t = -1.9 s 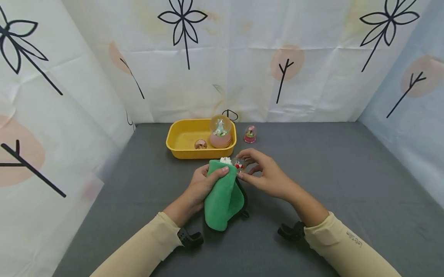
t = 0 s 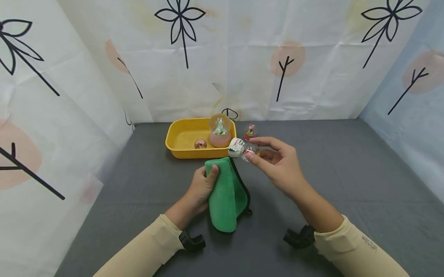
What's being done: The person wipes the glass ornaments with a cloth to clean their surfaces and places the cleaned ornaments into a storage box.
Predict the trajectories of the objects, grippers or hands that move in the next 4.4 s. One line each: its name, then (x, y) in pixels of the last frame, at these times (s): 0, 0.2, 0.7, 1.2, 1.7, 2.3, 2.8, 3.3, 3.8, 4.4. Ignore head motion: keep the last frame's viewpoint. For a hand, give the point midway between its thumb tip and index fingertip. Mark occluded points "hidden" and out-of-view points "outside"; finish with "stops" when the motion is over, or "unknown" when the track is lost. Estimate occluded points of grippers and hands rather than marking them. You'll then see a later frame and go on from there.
green cleaning cloth: (227, 195) (225, 195) (207, 196) (194, 195) (189, 192) (190, 193) (191, 194) (193, 195) stops
small snow globe with white base and red figure: (243, 149) (250, 139) (220, 130) (186, 131) (178, 140) (179, 142) stops
left hand: (220, 170) (215, 168) (194, 168) (178, 166) (174, 164) (176, 163) (178, 165) (181, 166) (183, 168) (184, 167)
right hand: (249, 150) (253, 139) (219, 126) (181, 130) (173, 141) (175, 140) (200, 121) (255, 109) (251, 126) (247, 132)

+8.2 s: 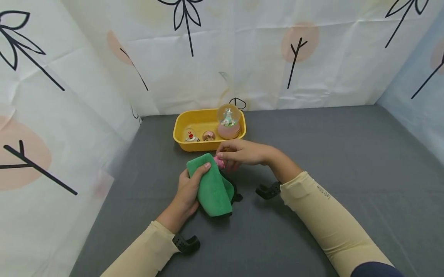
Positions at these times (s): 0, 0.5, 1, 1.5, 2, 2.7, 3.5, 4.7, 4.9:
right hand: (216, 158) (215, 158) (217, 154) (220, 164) (221, 166) (218, 164) (219, 162) (216, 162) (215, 157)

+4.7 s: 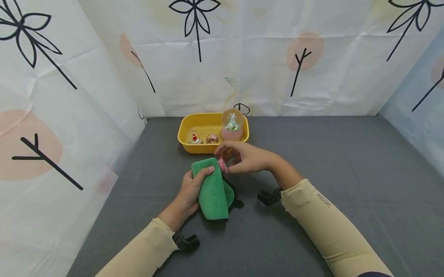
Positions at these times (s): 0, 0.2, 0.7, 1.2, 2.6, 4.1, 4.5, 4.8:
small snow globe with bright pink base: (220, 165) (221, 166) (221, 165) (224, 168) (231, 170) (225, 157) stops
right hand: (219, 164) (218, 158) (220, 164) (224, 168) (226, 170) (224, 155) (225, 156) (220, 161)

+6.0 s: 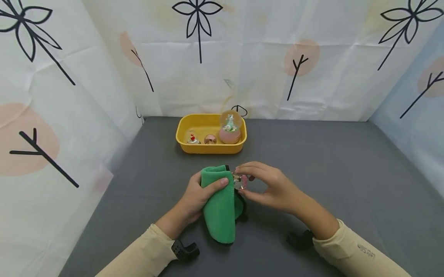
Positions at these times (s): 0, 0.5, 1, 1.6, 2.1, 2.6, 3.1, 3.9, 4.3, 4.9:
left hand: (224, 177) (226, 179) (226, 178) (223, 176) (224, 176) (227, 179) (224, 177) (228, 179) (231, 182) (227, 178)

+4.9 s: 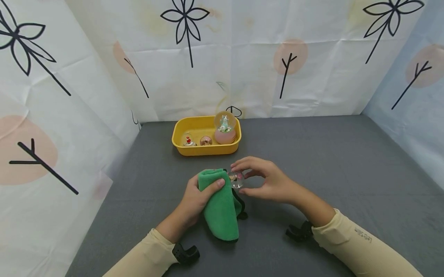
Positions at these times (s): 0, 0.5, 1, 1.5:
green cleaning cloth: (221, 205) (220, 205) (212, 193) (183, 180)
small snow globe with bright pink base: (234, 180) (234, 182) (245, 166) (251, 163)
left hand: (222, 177) (222, 178) (210, 167) (189, 151)
right hand: (236, 182) (233, 179) (247, 161) (254, 157)

